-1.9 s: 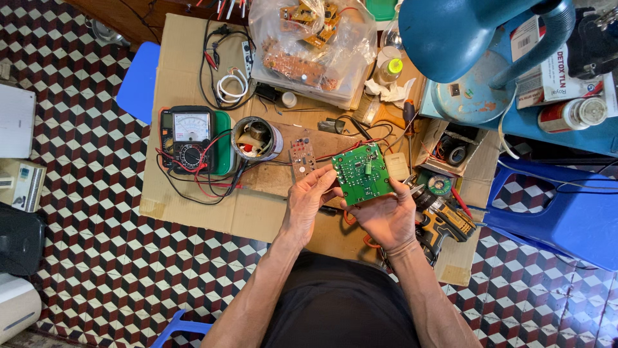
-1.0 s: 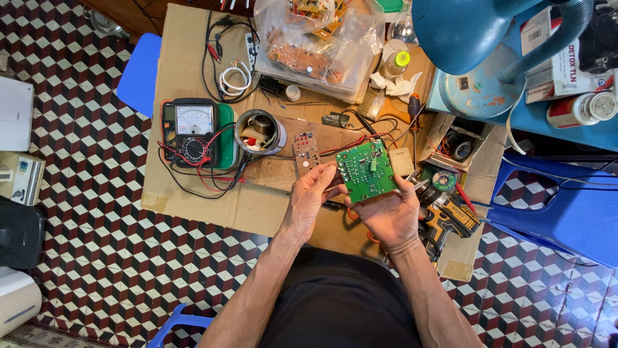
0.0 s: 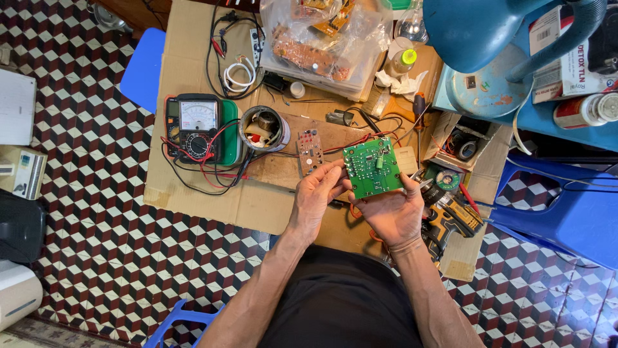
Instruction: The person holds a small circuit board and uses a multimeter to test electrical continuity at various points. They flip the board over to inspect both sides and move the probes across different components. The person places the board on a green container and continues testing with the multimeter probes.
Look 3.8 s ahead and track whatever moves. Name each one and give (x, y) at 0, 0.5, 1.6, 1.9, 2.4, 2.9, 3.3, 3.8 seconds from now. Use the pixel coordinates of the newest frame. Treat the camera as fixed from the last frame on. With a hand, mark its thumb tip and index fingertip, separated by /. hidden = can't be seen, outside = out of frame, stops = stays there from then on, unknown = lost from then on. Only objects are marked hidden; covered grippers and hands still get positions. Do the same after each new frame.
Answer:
green and yellow circuit board: (373, 167) (374, 165) (375, 168) (375, 168) (374, 169) (374, 171) (343, 187) (316, 160)
left hand: (336, 169)/(348, 163) (342, 175)/(349, 162) (340, 175)/(350, 166) (340, 174)/(348, 168) (341, 174)/(341, 163) (365, 180)/(361, 160) (331, 162)/(339, 159) (293, 161)/(296, 157)
right hand: (405, 172)/(371, 157) (407, 171)/(373, 156) (408, 171)/(373, 157) (408, 170)/(373, 157) (409, 171)/(376, 158) (403, 173)/(377, 160) (351, 218)/(350, 175) (368, 169)/(366, 164)

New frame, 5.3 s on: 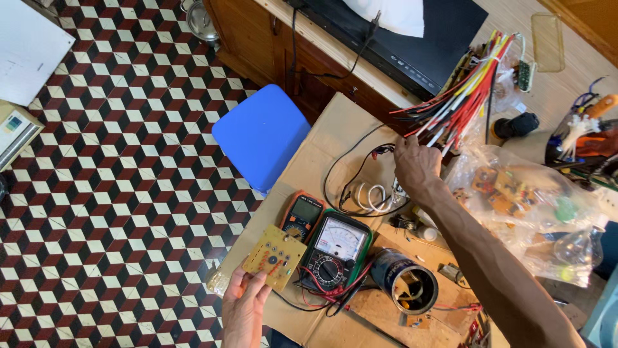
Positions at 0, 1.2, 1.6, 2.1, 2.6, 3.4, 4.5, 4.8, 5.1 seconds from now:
green and yellow circuit board: (274, 258) (431, 342) outside (501, 323) (519, 325) (520, 336) outside (501, 344) (495, 342)
black cable with red and black alligator clips: (359, 174) outside outside outside outside outside outside outside outside
left hand: (261, 276)/(256, 261) outside outside (495, 345)/(487, 328) (516, 347)/(502, 324) outside/(505, 334) outside/(488, 323) outside/(482, 317) outside/(481, 322)
right hand: (405, 162)/(404, 146) outside outside outside outside outside outside outside outside

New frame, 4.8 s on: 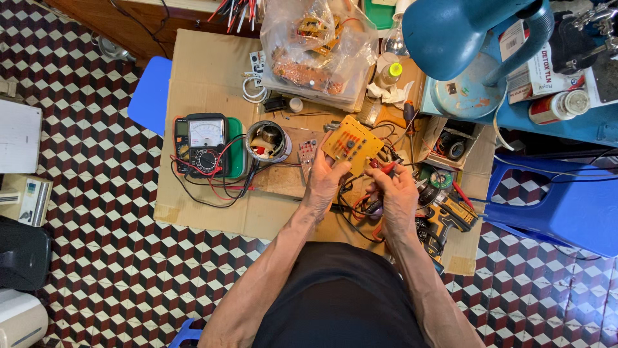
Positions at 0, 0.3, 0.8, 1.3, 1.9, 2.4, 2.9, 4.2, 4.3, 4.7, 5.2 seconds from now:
green and yellow circuit board: (352, 145) (351, 147) (352, 148) (355, 146) (390, 115) (390, 109) (389, 107) (387, 111) stops
black cable with red and black alligator clips: (365, 201) (370, 196) (371, 195) (372, 195) (381, 181) (384, 170) stops
left hand: (348, 162)/(336, 134) (345, 161)/(340, 139) (343, 160)/(340, 140) (346, 157)/(346, 141) (374, 131)/(377, 115) (374, 122)/(377, 108) (370, 118)/(375, 107) (366, 121)/(372, 113) stops
right hand: (378, 171)/(385, 166) (392, 158)/(399, 157) (388, 158)/(396, 158) (389, 157)/(399, 156) (411, 140)/(423, 141) (412, 132)/(423, 132) stops

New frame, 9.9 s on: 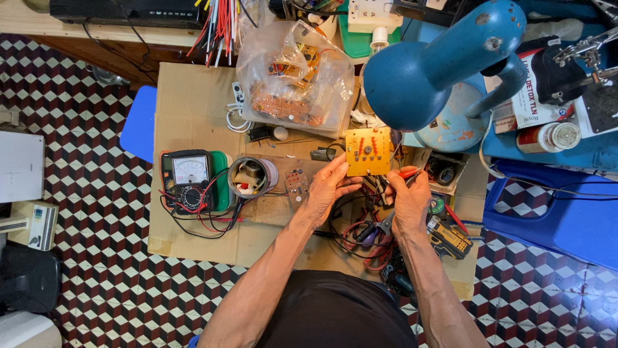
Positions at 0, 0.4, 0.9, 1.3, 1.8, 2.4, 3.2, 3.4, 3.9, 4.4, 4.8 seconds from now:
green and yellow circuit board: (368, 152) (369, 152) (368, 155) (366, 157) (367, 157) (368, 158) (368, 159) (370, 159) (374, 163) stops
left hand: (344, 165)/(348, 154) (344, 165)/(347, 155) (343, 166)/(347, 157) (342, 167)/(349, 157) (342, 169)/(348, 158) (343, 169)/(350, 158) (343, 169)/(351, 158) (343, 161)/(352, 150) (350, 152)/(359, 143) stops
right hand: (391, 173)/(402, 171) (391, 174)/(401, 173) (391, 176)/(400, 175) (389, 178)/(399, 177) (389, 180)/(399, 177) (390, 181)/(399, 177) (389, 182)/(397, 179) (401, 175)/(408, 174) (399, 149)/(399, 150) stops

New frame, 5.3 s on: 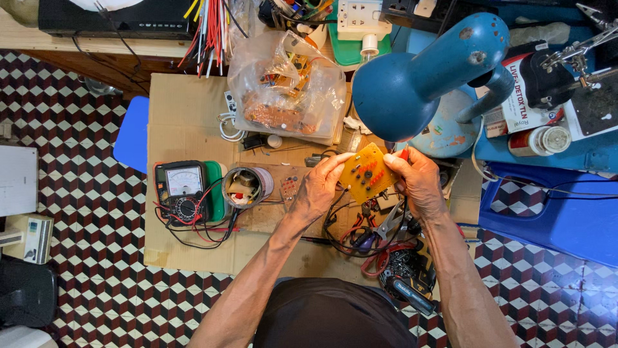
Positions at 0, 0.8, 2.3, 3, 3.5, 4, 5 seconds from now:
green and yellow circuit board: (367, 173) (365, 175) (367, 174) (366, 174) (360, 178) (348, 181) (345, 171)
left hand: (341, 164)/(352, 154) (339, 166)/(350, 156) (339, 164)/(348, 155) (338, 165)/(348, 157) (336, 163)/(347, 156) (332, 158)/(338, 146) (331, 174)/(332, 156)
right hand: (390, 157)/(391, 163) (390, 159)/(389, 164) (397, 157)/(392, 163) (396, 158)/(391, 164) (386, 163)/(382, 168) (374, 176)/(373, 177) (375, 176)/(372, 181)

